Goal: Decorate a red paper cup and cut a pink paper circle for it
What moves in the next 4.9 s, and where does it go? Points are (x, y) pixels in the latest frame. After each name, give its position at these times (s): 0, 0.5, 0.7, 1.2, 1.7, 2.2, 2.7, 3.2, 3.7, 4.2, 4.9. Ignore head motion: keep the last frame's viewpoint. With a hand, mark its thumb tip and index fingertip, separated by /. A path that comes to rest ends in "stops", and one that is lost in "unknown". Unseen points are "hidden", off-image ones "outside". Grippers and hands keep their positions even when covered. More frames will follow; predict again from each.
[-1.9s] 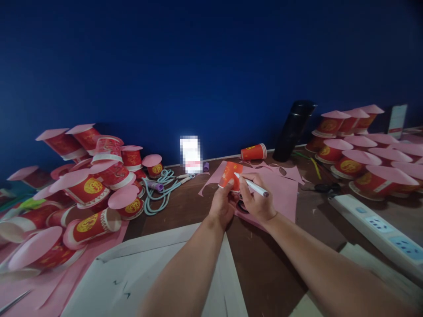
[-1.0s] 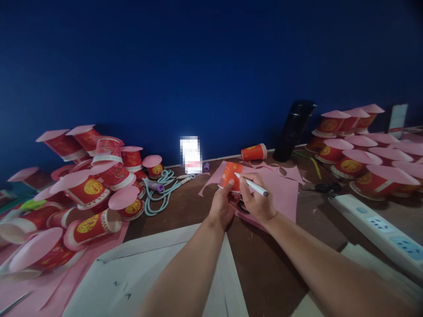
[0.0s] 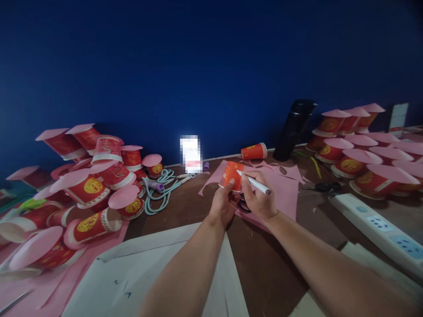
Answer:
left hand: (235, 180)/(233, 181) (235, 179)/(232, 181) (235, 180)/(232, 181) (234, 179)/(231, 181) (234, 180)/(232, 182) (229, 177)/(228, 178) (226, 176)/(227, 176) (229, 177)/(230, 178) stops

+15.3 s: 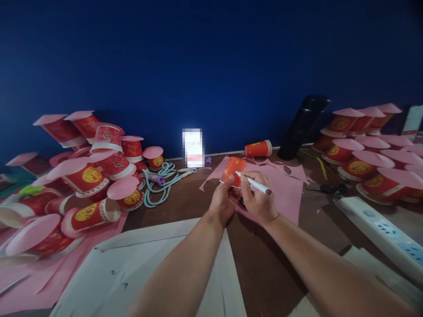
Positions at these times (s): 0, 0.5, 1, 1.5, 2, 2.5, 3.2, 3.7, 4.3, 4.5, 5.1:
right hand: (243, 179)/(241, 176) (247, 177)/(245, 174) (245, 178)/(243, 175) (243, 179)/(241, 176) (244, 178)/(242, 175) (245, 178)/(243, 174) (246, 178)/(244, 174) (246, 177)/(244, 173) (244, 178)/(243, 175) (247, 177)/(245, 171) (242, 173)/(246, 164)

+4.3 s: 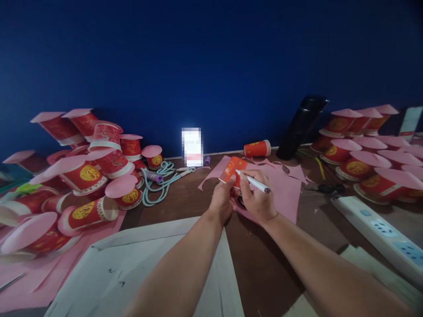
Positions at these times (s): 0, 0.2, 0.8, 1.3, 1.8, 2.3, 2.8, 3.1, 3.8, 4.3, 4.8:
red paper cup: (233, 171) (229, 170) (232, 167) (238, 165) (241, 164) (238, 168) (237, 167) (240, 168) (230, 169) (229, 172) (229, 173)
white marker pen: (253, 181) (257, 181) (251, 177) (255, 176) (260, 178) (259, 179) (257, 178) (259, 174) (257, 177) stops
left hand: (237, 175)/(235, 177) (232, 174)/(230, 176) (229, 172)/(233, 170) (242, 178)/(242, 173) (251, 181)/(254, 178) (250, 188)/(253, 177) (237, 180)/(241, 172) (239, 179)/(245, 172) (236, 172)/(235, 168) (235, 173)/(235, 167) (238, 176)/(236, 172)
right hand: (243, 177)/(241, 173) (245, 176)/(243, 170) (241, 172)/(245, 163) (247, 169)/(243, 163) (252, 167)/(244, 165) (250, 169)/(241, 168) (247, 168)/(242, 165) (248, 167)/(243, 164) (249, 172)/(250, 157) (250, 173)/(247, 163) (248, 174)/(244, 166)

